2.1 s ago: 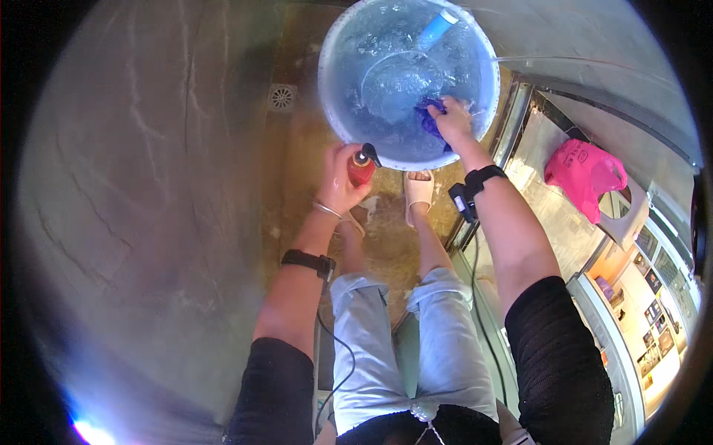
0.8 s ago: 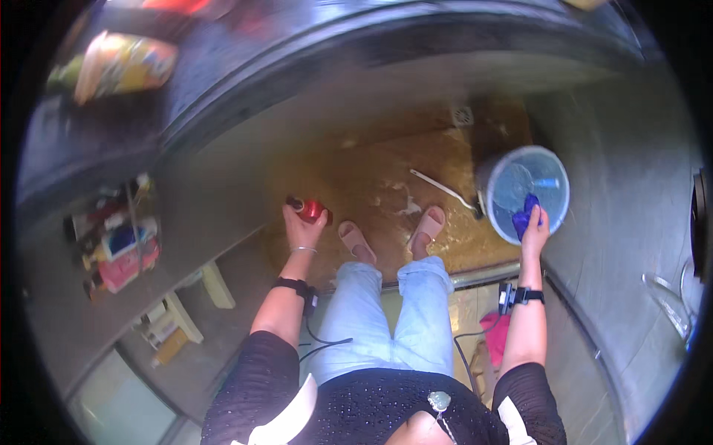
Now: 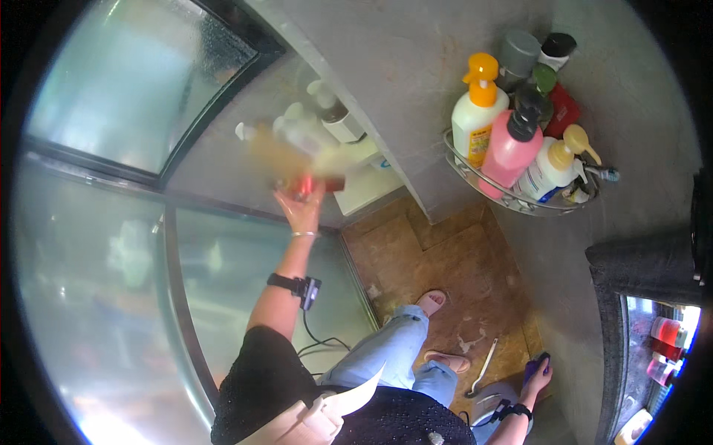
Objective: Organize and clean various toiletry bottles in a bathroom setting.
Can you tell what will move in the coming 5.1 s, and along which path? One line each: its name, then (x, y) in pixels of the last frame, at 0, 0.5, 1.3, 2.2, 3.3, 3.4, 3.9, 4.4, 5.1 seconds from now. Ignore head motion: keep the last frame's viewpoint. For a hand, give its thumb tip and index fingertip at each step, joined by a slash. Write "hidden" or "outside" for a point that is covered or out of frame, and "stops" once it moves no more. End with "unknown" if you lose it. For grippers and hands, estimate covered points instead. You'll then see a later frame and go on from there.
purple cleaning cloth: (535, 366) (528, 374) (505, 364) (494, 425) (496, 404) (484, 408) (517, 399) (490, 410) (510, 400)
short red pump bottle: (305, 185) (367, 191) (366, 175) stops
clear bottle of red liquid with silver cap: (666, 330) (666, 330) (666, 330) (604, 405) (505, 403) (505, 401) (509, 386) (510, 385) (526, 403)
left hand: (321, 182)/(286, 176) (380, 195)/(359, 180) (429, 247)/(425, 226) (591, 400)/(602, 380) (500, 406)/(506, 400) (507, 405)/(505, 399) (519, 389)/(508, 395) (526, 372)/(517, 382) (522, 412)/(528, 405)
right hand: (546, 359)/(542, 358) (529, 368)/(528, 371) (514, 363)/(511, 364) (500, 432)/(500, 423) (503, 409)/(504, 403) (491, 412)/(490, 406) (517, 397)/(518, 399) (495, 414)/(492, 411) (520, 404)/(519, 396)

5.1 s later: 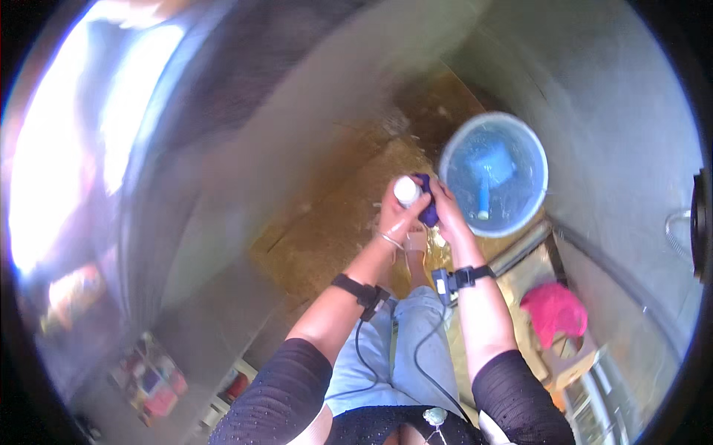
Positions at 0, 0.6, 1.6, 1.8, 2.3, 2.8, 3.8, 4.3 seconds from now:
purple cleaning cloth: (427, 200) (384, 221) (320, 288) (339, 265) (434, 252) (463, 210) (421, 170) (433, 194)
clear bottle of red liquid with silver cap: (409, 197) (378, 201) (264, 388) (275, 371) hidden hidden hidden hidden
tall red pump bottle: (86, 135) (86, 135) (86, 135) (86, 135) (86, 135) (225, 152) (406, 195) (420, 213)
left hand: (430, 198)/(419, 183) (311, 252)/(329, 237) (259, 382)/(252, 381) (277, 370)/(282, 367) (130, 302)/(91, 290) (58, 335)/(48, 332) (416, 171)/(414, 166) (425, 221)/(426, 195)
right hand: (434, 178)/(422, 179) (368, 194)/(364, 210) (305, 275)/(312, 277) (331, 256)/(341, 254) (440, 238)/(434, 237) (472, 204)/(466, 202) (431, 161)/(427, 165) (439, 179)/(425, 179)

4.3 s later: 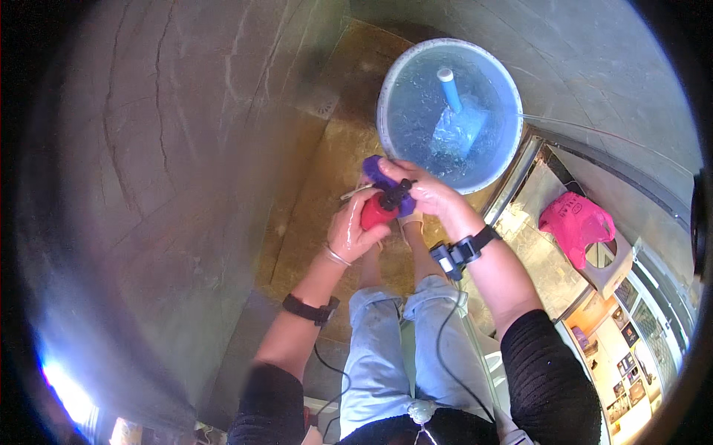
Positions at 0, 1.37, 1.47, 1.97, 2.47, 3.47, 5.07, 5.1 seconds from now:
purple cleaning cloth: (384, 180) (370, 143) (358, 144) (388, 201) (377, 362) (281, 382) (445, 291) (455, 272)
tall red pump bottle: (380, 209) (377, 183) (372, 187) (334, 214) outside (328, 442) hidden hidden
left hand: (386, 223)/(375, 188) (375, 167)/(372, 152) (380, 176)/(369, 150) (361, 194)/(320, 159) (363, 400)/(317, 337) (325, 412)/(329, 415) (72, 375)/(66, 366) unknown
right hand: (382, 161)/(367, 166) (368, 153)/(378, 135) (351, 160)/(377, 131) (384, 193)/(376, 192) (355, 367)/(294, 315) (252, 379)/(262, 376) (451, 291)/(439, 269) (465, 274)/(457, 255)

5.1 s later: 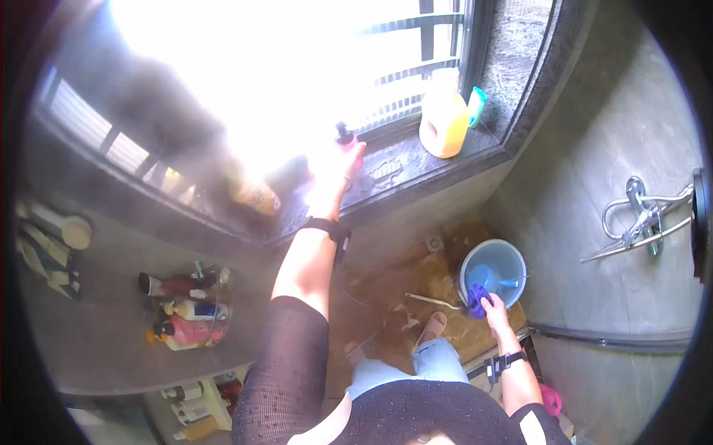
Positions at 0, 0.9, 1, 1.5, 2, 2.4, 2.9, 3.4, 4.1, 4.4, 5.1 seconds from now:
purple cleaning cloth: (477, 300) (354, 275) (306, 287) (347, 306) (364, 307) (415, 299) (466, 293) (510, 306) (467, 268) (427, 258) (461, 283)
pink spray bottle with black cap: (346, 142) (259, 309) (274, 322) (210, 417) (202, 408) (199, 411) stops
small white bottle: (324, 164) (324, 164) (324, 164) (324, 164) (324, 164) (324, 164) (324, 164) (337, 159) (241, 407) (229, 423) hidden
left hand: (363, 147)/(332, 135) (296, 302)/(273, 287) (307, 314)/(288, 299) (224, 402)/(221, 403) (214, 399)/(213, 410) (222, 405)/(219, 414) (333, 243)/(322, 233) (332, 161)/(331, 155) (246, 403)/(241, 406) (230, 416)/(228, 424) (240, 382)/(232, 384)
right hand: (481, 299)/(480, 295) (361, 270)/(355, 264) (313, 287)/(312, 281) (337, 297)/(343, 293) (357, 295)/(364, 294) (414, 286)/(417, 289) (473, 283)/(471, 284) (521, 297)/(516, 298) (462, 259)/(461, 265) (426, 242)/(427, 245) (472, 273)/(470, 275)

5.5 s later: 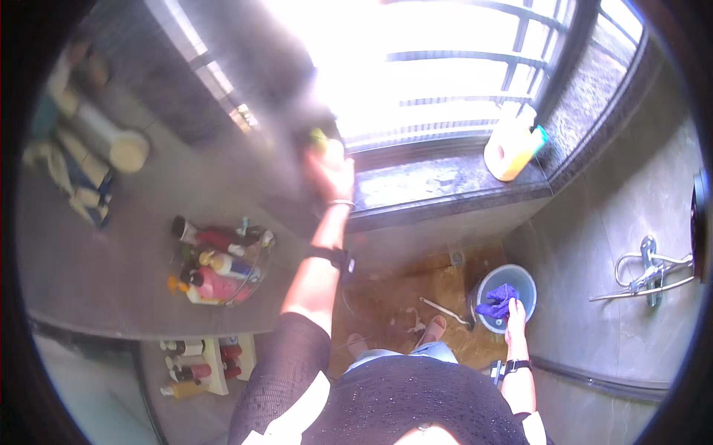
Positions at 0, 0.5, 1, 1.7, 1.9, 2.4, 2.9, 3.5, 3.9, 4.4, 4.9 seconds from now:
purple cleaning cloth: (497, 301) (522, 314) (482, 312) (478, 285) (480, 286) (479, 282) (482, 302) (489, 294) (483, 308) (486, 313) (474, 278)
peach patterned bottle with green pump: (324, 158) (378, 183) (473, 283) (475, 283) (478, 286) (476, 281) (478, 287) (477, 294) (471, 296) (474, 284) (472, 285)
left hand: (359, 162)/(318, 145) (368, 180)/(351, 161) (474, 298)/(471, 275) (478, 295)/(477, 282) (479, 298)/(482, 281) (477, 292)/(477, 278) (476, 296)/(477, 279) (477, 302)/(481, 287) (465, 301)/(476, 288) (468, 293)/(478, 276) (468, 287)/(471, 277)
right hand: (513, 299)/(508, 297) (540, 304)/(530, 301) (492, 306)/(490, 304) (482, 289)/(483, 286) (484, 285)/(484, 282) (485, 285)/(487, 285) (490, 299)/(486, 297) (486, 290)/(489, 290) (491, 303)/(488, 302) (488, 309)/(488, 307) (472, 285)/(477, 279)

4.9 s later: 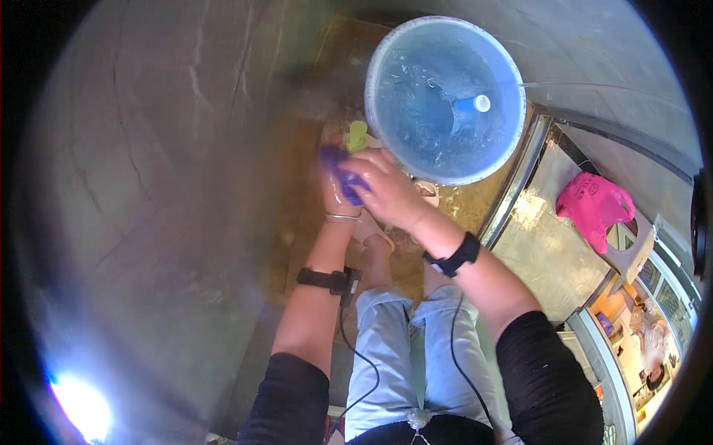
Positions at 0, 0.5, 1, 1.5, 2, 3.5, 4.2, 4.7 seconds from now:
purple cleaning cloth: (341, 174) (403, 145) (396, 157) (416, 166) (448, 137) (413, 155) (378, 128) (402, 125)
peach patterned bottle with green pump: (359, 156) (343, 157) (348, 157) (368, 163) (425, 179) (406, 214) (399, 183) (393, 162)
left hand: (359, 162)/(342, 144) (301, 154)/(310, 146) (301, 151)/(311, 139) (314, 180)/(326, 157) (422, 225)/(409, 183) (408, 191)/(404, 176) (397, 180)/(371, 157) (406, 183)/(378, 152)
right hand: (355, 186)/(347, 167) (413, 136)/(404, 123) (409, 124)/(390, 122) (424, 111)/(404, 119) (435, 134)/(414, 135) (403, 179)/(403, 156) (367, 128)/(375, 115) (397, 116)/(396, 111)

